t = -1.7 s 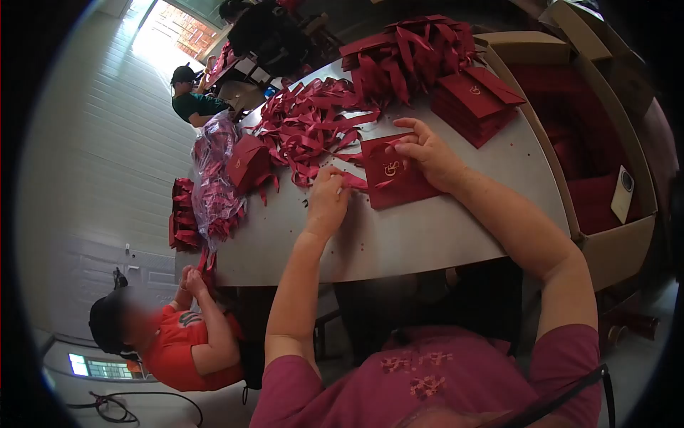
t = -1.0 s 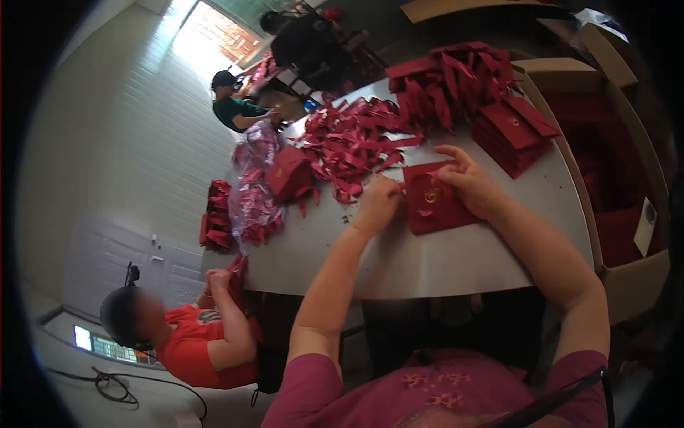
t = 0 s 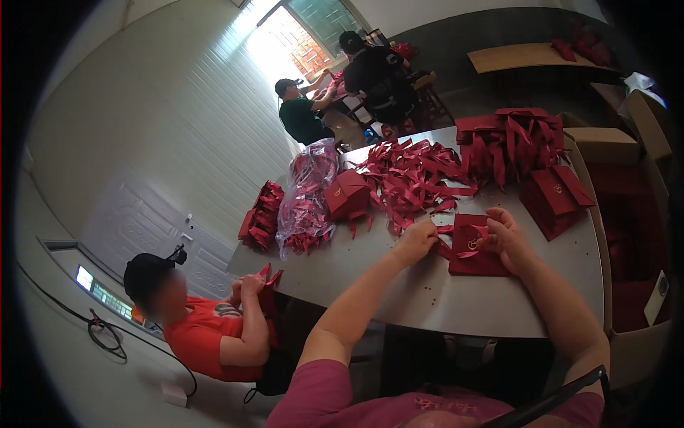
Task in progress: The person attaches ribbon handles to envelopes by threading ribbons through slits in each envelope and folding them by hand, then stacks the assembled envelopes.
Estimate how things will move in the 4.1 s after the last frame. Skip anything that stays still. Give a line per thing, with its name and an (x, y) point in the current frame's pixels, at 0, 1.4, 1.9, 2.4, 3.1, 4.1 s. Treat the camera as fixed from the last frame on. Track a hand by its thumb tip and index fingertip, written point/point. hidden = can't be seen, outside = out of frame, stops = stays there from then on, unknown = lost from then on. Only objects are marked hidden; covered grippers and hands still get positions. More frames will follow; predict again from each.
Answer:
red envelope with gold logo: (479, 245) (477, 246) (476, 247) (477, 262) (463, 257) (476, 196)
red satin ribbon: (447, 249) (456, 230) (473, 242) (432, 293) (431, 297) (473, 242)
left hand: (435, 240)/(433, 236) (460, 237)/(448, 226) (471, 232)/(464, 211) (458, 258)/(447, 244) (442, 260)/(439, 248) (462, 221)/(453, 207)
right hand: (490, 220)/(487, 212) (495, 213)/(486, 216) (497, 211)/(483, 223) (509, 206)/(485, 222) (517, 200)/(491, 216) (489, 229)/(482, 220)

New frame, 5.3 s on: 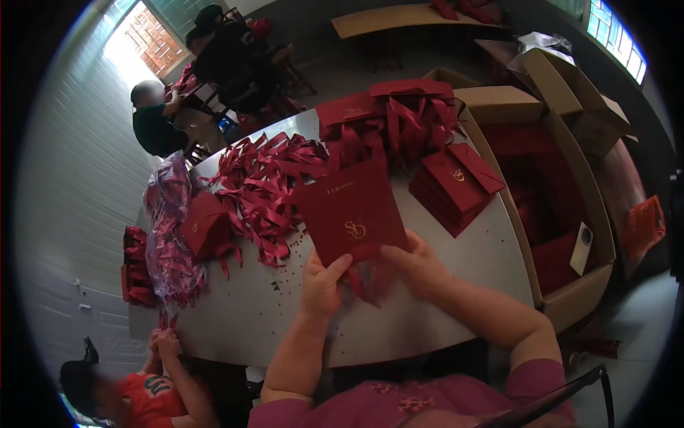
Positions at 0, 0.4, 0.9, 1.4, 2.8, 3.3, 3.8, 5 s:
red envelope with gold logo: (351, 214) (346, 203) (315, 91) (347, 109) stops
red envelope with gold logo: (460, 180) (460, 180) (460, 180) (460, 180) (384, 242) (387, 249) (377, 253) (374, 257)
red satin ribbon: (366, 267) (361, 256) (321, 128) (344, 149) hidden hidden hidden hidden
red satin ribbon: hidden hidden hidden hidden hidden hidden (261, 202) (440, 254)
left hand: (348, 256)/(344, 237) (333, 250)/(337, 231) (294, 236)/(310, 235) (293, 238)/(298, 241) (366, 263)/(355, 257) (363, 265)/(335, 234) (349, 261)/(333, 243) (342, 261)/(347, 244)
right hand: (387, 244)/(380, 233) (386, 235)/(379, 227) (342, 98)/(336, 99) (356, 127)/(362, 123) (373, 299)/(381, 266) (299, 233)/(291, 225) (267, 206)/(261, 200) (368, 235)/(361, 237)

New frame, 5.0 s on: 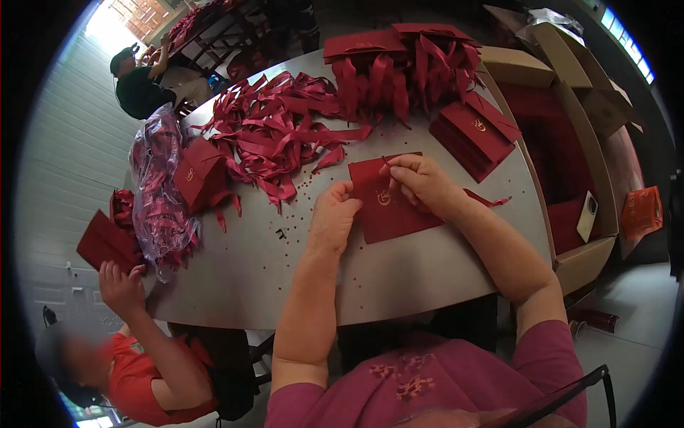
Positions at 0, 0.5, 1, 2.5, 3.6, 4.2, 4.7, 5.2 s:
red envelope with gold logo: (393, 199) (391, 201) (385, 202) (414, 218) (397, 202) (401, 209) (401, 209) (380, 188)
red satin ribbon: (470, 196) (466, 195) (462, 194) (491, 204) (438, 191) (387, 154) (385, 157) (376, 148)
left hand: (362, 201)/(366, 183) (354, 184)/(355, 176) (357, 186)/(359, 180) (376, 195)/(381, 181) (353, 193)/(351, 196) (358, 196)/(356, 194) (346, 197)/(340, 193) (341, 193)/(329, 194)
right hand: (393, 172)/(384, 175) (383, 190)/(381, 188) (380, 190)/(381, 189) (399, 192)/(395, 188) (512, 201)/(496, 177) (412, 177)/(397, 159) (403, 181)/(401, 177) (418, 162)/(419, 157)

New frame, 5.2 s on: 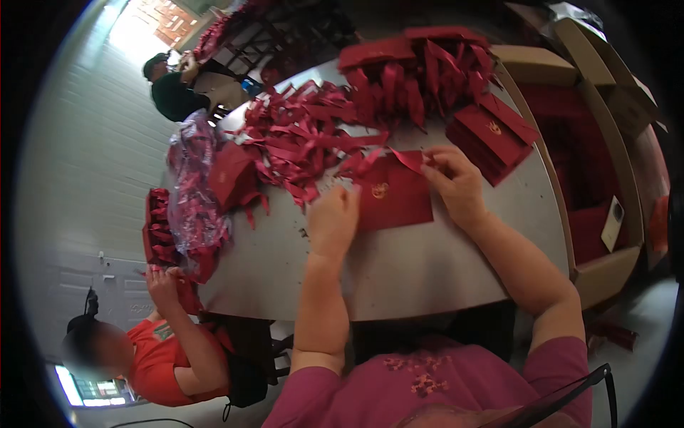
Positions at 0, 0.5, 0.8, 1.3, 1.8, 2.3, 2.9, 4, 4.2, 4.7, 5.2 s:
red envelope with gold logo: (393, 192) (399, 190) (405, 192) (405, 191) (406, 195) (416, 186) (422, 183) (426, 198) stops
red satin ribbon: (387, 153) (393, 150) (402, 155) (402, 152) (402, 154) (407, 150) (412, 156) (417, 152) (409, 155) (413, 163) (413, 173)
left hand: (357, 196)/(346, 197) (365, 203)/(359, 196) (370, 203)/(368, 196) (368, 201)/(368, 192) (380, 200)/(378, 188) (388, 206)/(385, 201) (390, 208)/(393, 200) (394, 219)/(395, 221) (395, 221)/(397, 222) (389, 226)/(384, 224) (376, 235)/(371, 233)
right hand: (427, 166)/(429, 161) (414, 181)/(406, 175) (403, 200)/(399, 196) (399, 212)/(401, 206) (401, 215)/(405, 207) (401, 217)/(401, 211) (402, 215)/(406, 210) (426, 161)/(430, 164) (425, 161)/(428, 157) (423, 174)/(425, 161) (428, 168)/(425, 165)

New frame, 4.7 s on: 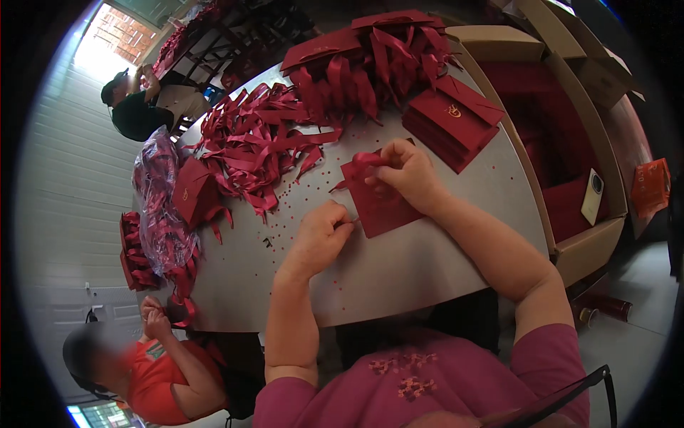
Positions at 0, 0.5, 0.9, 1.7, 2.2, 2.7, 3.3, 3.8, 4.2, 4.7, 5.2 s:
red envelope with gold logo: (386, 194) (383, 195) (387, 184) (375, 199) (376, 201) (375, 201) (365, 198) (375, 232) (346, 235) (346, 235) (358, 230)
red satin ribbon: (367, 159) (367, 170) (364, 168) (362, 178) (359, 181) (342, 192) (306, 223) (296, 257) (299, 252) (298, 258) hidden
red satin ribbon: hidden hidden hidden hidden hidden hidden hidden hidden (255, 154) (308, 135) (347, 209)
left hand: (349, 228)/(343, 227) (337, 238)/(331, 237) (328, 200)/(325, 199) (323, 212)/(320, 211) (321, 224)/(319, 227) (306, 225)/(304, 229) (267, 253)/(269, 254) (263, 282)/(270, 286) (269, 265)/(272, 267) (279, 268)/(285, 271) (329, 229)/(317, 230)
right hand: (378, 170)/(379, 156) (383, 163)/(379, 160) (384, 171)/(387, 164) (383, 168)/(380, 152) (379, 170)/(376, 156) (382, 156)/(375, 153) (371, 255)/(339, 232) (336, 189)/(320, 180) (258, 163)/(253, 162) (282, 97)/(283, 90) (340, 206)/(339, 201)

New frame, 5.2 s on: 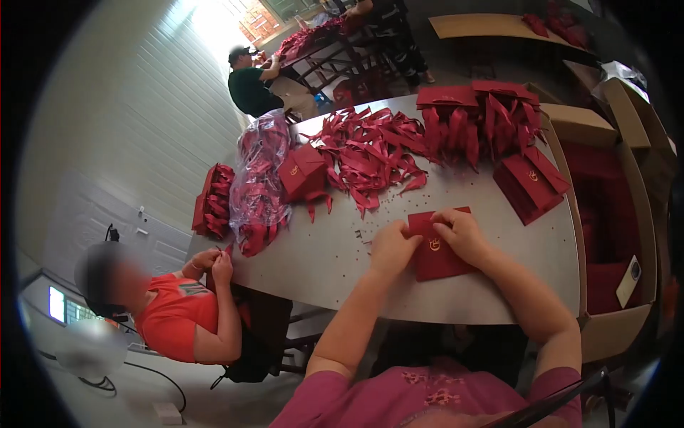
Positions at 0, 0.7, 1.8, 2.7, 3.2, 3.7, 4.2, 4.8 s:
red envelope with gold logo: (441, 244) (453, 235) (451, 232) (457, 232) (460, 242) (461, 251) (449, 231) (444, 230)
red satin ribbon: (438, 225) (445, 213) (442, 212) (436, 217) (441, 216) (449, 230) (484, 232) (446, 194)
left hand: (418, 238)/(407, 236) (426, 214)/(428, 212) (430, 217)/(431, 209) (434, 221)/(433, 217) (434, 222)/(441, 215) (428, 228)/(430, 225) (412, 221)/(410, 220) (409, 221)/(404, 221)
right hand: (434, 221)/(434, 217) (448, 217)/(448, 214) (449, 216)/(447, 213) (446, 228)/(443, 223) (450, 222)/(446, 216) (455, 237)/(453, 222) (529, 243)/(519, 231) (453, 212)/(447, 204)

